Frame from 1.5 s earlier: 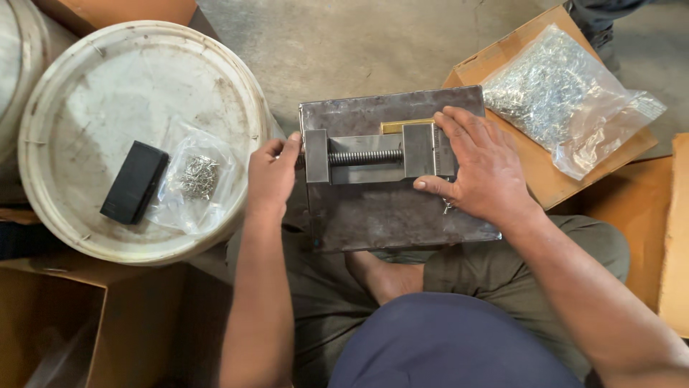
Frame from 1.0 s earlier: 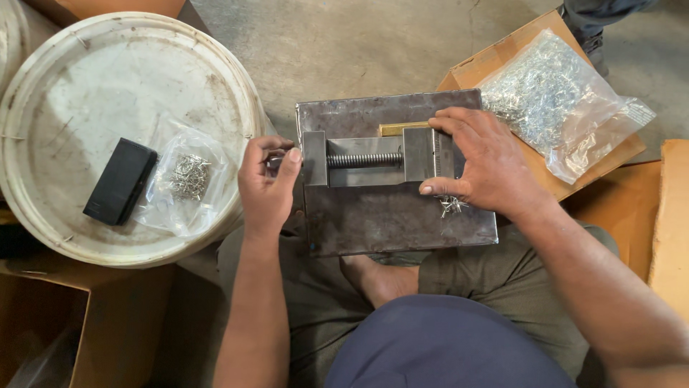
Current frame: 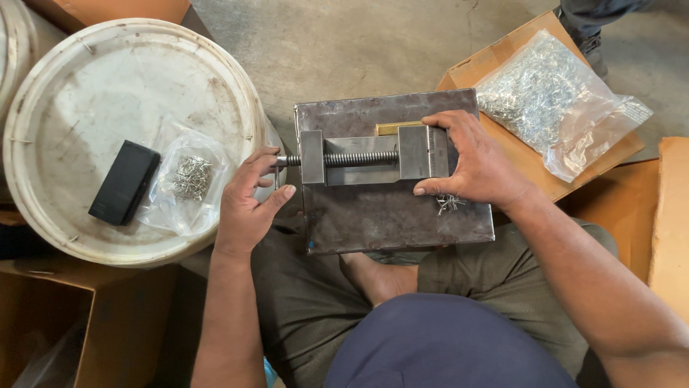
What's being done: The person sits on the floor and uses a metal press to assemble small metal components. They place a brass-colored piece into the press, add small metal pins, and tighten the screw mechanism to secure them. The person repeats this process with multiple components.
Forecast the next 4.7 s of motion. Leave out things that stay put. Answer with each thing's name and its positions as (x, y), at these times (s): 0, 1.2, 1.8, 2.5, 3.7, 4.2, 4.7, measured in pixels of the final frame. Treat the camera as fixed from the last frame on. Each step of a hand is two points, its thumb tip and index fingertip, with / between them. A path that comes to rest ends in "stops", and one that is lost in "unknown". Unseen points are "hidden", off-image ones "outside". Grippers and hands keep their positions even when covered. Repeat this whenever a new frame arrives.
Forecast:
steel screw vise: (374, 156) (374, 157) (374, 156) (373, 157) (369, 144) (364, 136) (362, 131)
left hand: (294, 188)/(277, 157) (279, 145)/(287, 164) (269, 161)/(285, 165) (279, 179)/(289, 171) (292, 131)/(289, 149) (284, 125)/(278, 145) (285, 121)/(281, 139)
right hand: (417, 192)/(427, 120) (415, 191)/(430, 119) (413, 187)/(432, 116) (415, 189)/(434, 116) (376, 185)/(380, 99) (377, 159)/(373, 107) (378, 159)/(375, 98)

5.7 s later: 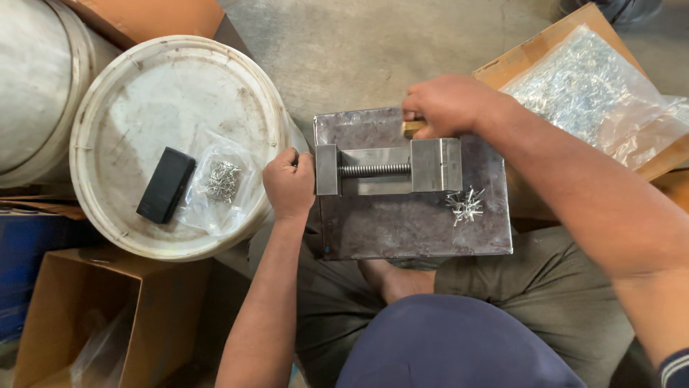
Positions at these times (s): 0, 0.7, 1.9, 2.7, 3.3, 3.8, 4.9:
steel screw vise: (388, 168) (371, 167) (390, 170) (394, 164) (390, 162) stops
brass bar: (418, 127) (521, 167) (503, 145) hidden hidden hidden hidden
left hand: (302, 155)/(295, 172) (293, 152)/(284, 173) (304, 144)/(290, 148) (477, 191)/(417, 131) stops
right hand: (418, 140)/(411, 120) (514, 179)/(536, 152) (538, 94)/(525, 101) (509, 88)/(502, 80) (490, 101)/(481, 95) (484, 114)/(474, 114) (476, 161)/(466, 158)

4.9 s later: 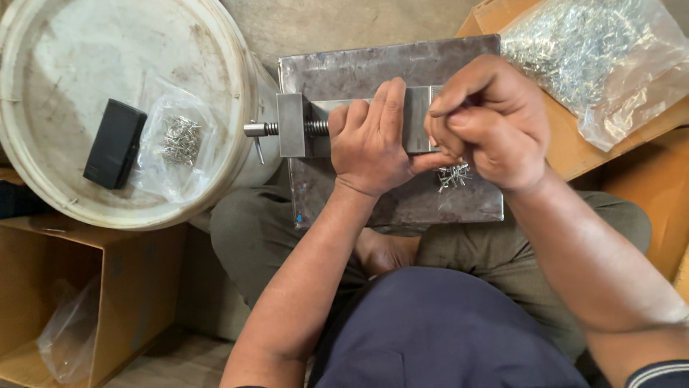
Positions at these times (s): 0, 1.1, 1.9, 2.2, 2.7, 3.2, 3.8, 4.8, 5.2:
steel screw vise: (362, 124) (360, 127) (367, 128) (368, 127) (364, 130) (366, 129) (376, 125) (381, 132) (376, 130)
left hand: (457, 157)/(395, 79) (458, 156)/(397, 78) (459, 158)/(400, 82) (460, 159)/(398, 84) (454, 162)/(394, 87) (454, 160)/(396, 92) (386, 171)/(355, 125) (269, 129)/(287, 164) (259, 131)/(283, 159)
right hand: (459, 119)/(448, 116) (461, 118)/(448, 114) (442, 63)/(425, 67) (449, 40)/(433, 41) outside (390, 63)/(385, 54) (405, 173)/(441, 76) (413, 170)/(455, 86) (406, 172)/(445, 89)

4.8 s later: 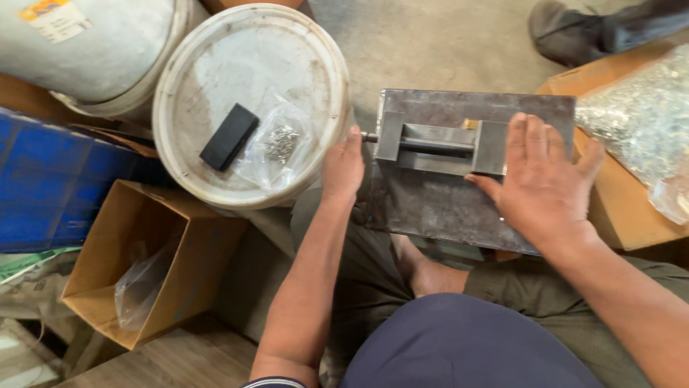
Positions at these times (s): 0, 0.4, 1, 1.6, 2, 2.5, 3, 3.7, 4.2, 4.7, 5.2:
left hand: (354, 126)/(358, 159) (346, 125)/(357, 153) (365, 147)/(363, 122) (353, 119)/(359, 122) (355, 137)/(360, 123) (352, 139)/(352, 127) (408, 196)/(430, 195) (460, 171)/(488, 170) (458, 175)/(487, 177) (456, 175)/(486, 178) (468, 179)/(490, 180)
right hand: (471, 178)/(523, 111) (464, 177)/(513, 112) (475, 179)/(528, 115) (465, 181)/(515, 118) (459, 180)/(511, 117) (463, 181)/(516, 117) (482, 193)/(514, 114) (477, 228)/(495, 154) (477, 206)/(493, 140) (491, 214)/(493, 155) (522, 218)/(544, 191)

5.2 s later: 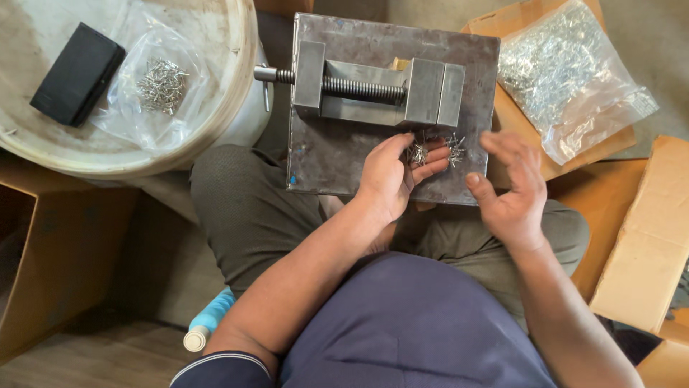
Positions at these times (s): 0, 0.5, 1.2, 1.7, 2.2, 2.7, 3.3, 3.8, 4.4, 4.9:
batch of small metal pins: (417, 154) (419, 157) (420, 158) (208, 99) hidden hidden hidden hidden hidden hidden
left hand: (407, 134)/(429, 135) (415, 134)/(429, 137) (420, 138)/(430, 139) (198, 76)/(205, 77) (130, 54)/(144, 65) (225, 86)/(228, 104) (258, 126)/(258, 144) (437, 164)/(432, 162) (436, 167)/(438, 153) (441, 165)/(438, 173)
right hand: (466, 173)/(487, 143) (438, 177)/(455, 144) (434, 196)/(442, 157) (472, 173)/(486, 142) (461, 154)/(468, 135) (457, 169)/(471, 144) (456, 161)/(461, 154) (457, 165)/(461, 158) (451, 166)/(452, 159) (457, 162)/(453, 157)

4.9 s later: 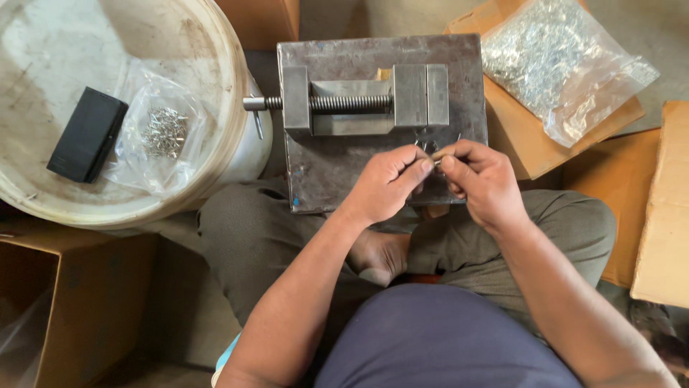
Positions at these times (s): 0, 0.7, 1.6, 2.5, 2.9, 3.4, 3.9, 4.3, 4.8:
single small metal pin: (436, 162) (427, 83) hidden hidden hidden hidden hidden hidden hidden
left hand: (429, 167)/(428, 175) (424, 148)/(429, 154) (414, 196)/(411, 188) (399, 182)/(409, 166) (409, 184)/(416, 172) (405, 185)/(411, 175) (423, 185)/(408, 165) (417, 181)/(414, 179) (413, 178)/(411, 179)
right hand: (445, 163)/(441, 158) (433, 84)/(437, 74) (420, 201)/(412, 190) (414, 192)/(414, 178) (424, 187)/(425, 178) (424, 189)/(428, 178) (431, 188)/(428, 180) (419, 187)/(422, 177) (418, 184)/(422, 178)

